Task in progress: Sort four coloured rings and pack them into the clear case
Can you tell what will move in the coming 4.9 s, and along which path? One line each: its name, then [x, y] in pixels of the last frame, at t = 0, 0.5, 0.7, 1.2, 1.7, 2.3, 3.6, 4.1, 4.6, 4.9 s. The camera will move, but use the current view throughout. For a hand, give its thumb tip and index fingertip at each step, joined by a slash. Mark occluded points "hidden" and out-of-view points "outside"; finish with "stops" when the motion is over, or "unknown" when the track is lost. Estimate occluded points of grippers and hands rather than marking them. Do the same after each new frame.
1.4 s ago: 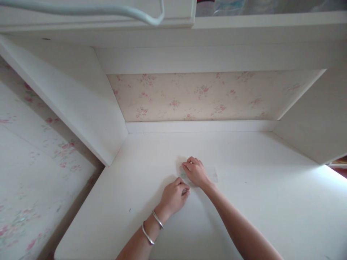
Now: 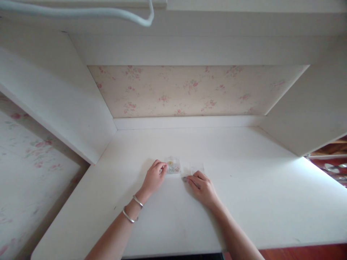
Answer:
left hand: [167, 166]/[169, 168] [172, 179]/[174, 183] [171, 181]/[173, 184] [172, 180]/[175, 183] [186, 182]/[187, 182] [181, 172]/[182, 171] [174, 180]/[178, 180] [175, 185]/[179, 185] [175, 186]/[179, 186] [179, 186]/[182, 182]
right hand: [190, 180]/[186, 179] [185, 170]/[182, 170] [180, 162]/[177, 162] [188, 170]/[185, 170] [191, 168]/[188, 169] [190, 177]/[187, 178] [185, 182]/[184, 186] [182, 167]/[181, 170] [182, 160]/[180, 162] [188, 171]/[186, 174]

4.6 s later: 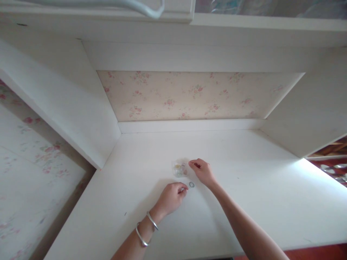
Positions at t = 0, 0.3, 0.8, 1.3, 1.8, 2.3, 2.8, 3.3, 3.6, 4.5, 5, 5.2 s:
clear plastic case lid: [207, 170] [207, 170] [207, 170] [207, 170] [207, 170] [207, 170] [207, 170] [207, 170] [208, 171] [208, 165] [188, 165] [185, 166]
left hand: [186, 190]/[189, 190] [190, 189]/[193, 186] [192, 186]/[193, 189] [186, 165]/[186, 166] [183, 168]/[184, 169] [191, 189]/[193, 189] [190, 189]/[191, 193] [188, 179]/[189, 181] [186, 164]/[186, 166] [175, 171]/[172, 166] [180, 180]/[175, 162] [180, 179]/[176, 164]
right hand: [191, 163]/[189, 165] [198, 175]/[195, 177] [199, 178]/[196, 180] [195, 188]/[192, 188] [196, 186]/[193, 189] [199, 175]/[196, 178] [189, 163]/[186, 163] [209, 169]/[205, 169] [206, 171]/[204, 168] [213, 168]/[210, 162] [197, 164]/[195, 160] [194, 166]/[192, 162]

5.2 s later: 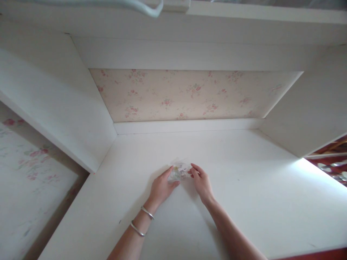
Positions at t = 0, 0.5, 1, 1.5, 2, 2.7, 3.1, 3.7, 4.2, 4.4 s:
clear plastic case base: [177, 173] [178, 176] [179, 176] [179, 176] [180, 177] [183, 179] [221, 156] [232, 159] stops
clear plastic case lid: [183, 168] [180, 172] [182, 172] [180, 173] [181, 174] [183, 177] [221, 154] [232, 158] stops
bunch of small coloured rings: [177, 174] [178, 176] [179, 176] [179, 176] [180, 177] [183, 180] [221, 156] [232, 159] stops
left hand: [178, 182]/[174, 167] [179, 182]/[174, 168] [179, 183]/[177, 170] [180, 184]/[177, 171] [180, 186]/[179, 175] [174, 187]/[180, 177] [174, 186]/[179, 180] [176, 188]/[181, 185] [179, 185]/[181, 181] [179, 184]/[182, 181]
right hand: [193, 168]/[190, 164] [188, 176]/[186, 168] [189, 174]/[186, 166] [189, 174]/[185, 169] [189, 180]/[184, 169] [181, 185]/[180, 172] [219, 160]/[222, 150] [197, 183]/[192, 169] [148, 232]/[136, 219] [143, 244]/[129, 230]

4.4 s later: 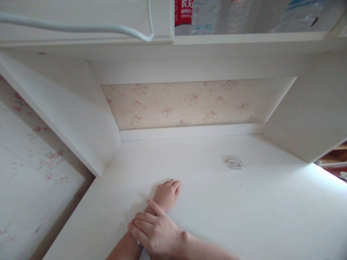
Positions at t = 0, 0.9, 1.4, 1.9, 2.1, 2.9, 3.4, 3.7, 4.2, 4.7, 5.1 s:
left hand: [179, 188]/[182, 185] [181, 189]/[180, 191] stops
right hand: [141, 243]/[129, 228] [185, 187]/[182, 190] stops

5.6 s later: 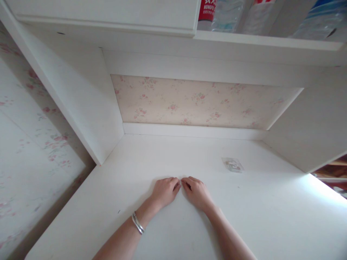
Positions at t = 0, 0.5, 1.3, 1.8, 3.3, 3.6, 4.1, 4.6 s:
clear plastic case base: [233, 165] [233, 165] [233, 165] [233, 165] [175, 171] [175, 172] [176, 173] [173, 172]
clear plastic case lid: [233, 164] [233, 164] [233, 164] [233, 164] [177, 170] [178, 171] [178, 172] [187, 169]
bunch of small coloured rings: [233, 165] [233, 165] [233, 165] [233, 165] [175, 171] [175, 172] [176, 173] [173, 172]
right hand: [185, 182]/[181, 183] [185, 182]/[181, 183] [193, 175]/[189, 175] [229, 166]/[242, 163] [177, 182]/[180, 168] [176, 182]/[184, 166] [177, 180]/[181, 168] [187, 172]/[187, 165]

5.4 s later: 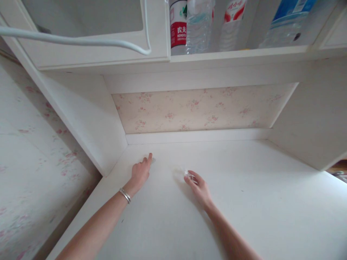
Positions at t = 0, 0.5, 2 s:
clear plastic case base: [151, 160] [154, 165] [178, 192]
clear plastic case lid: [189, 175] [188, 174] [179, 183]
left hand: [145, 168]/[151, 154] [158, 171]/[150, 156] [173, 177]/[176, 176]

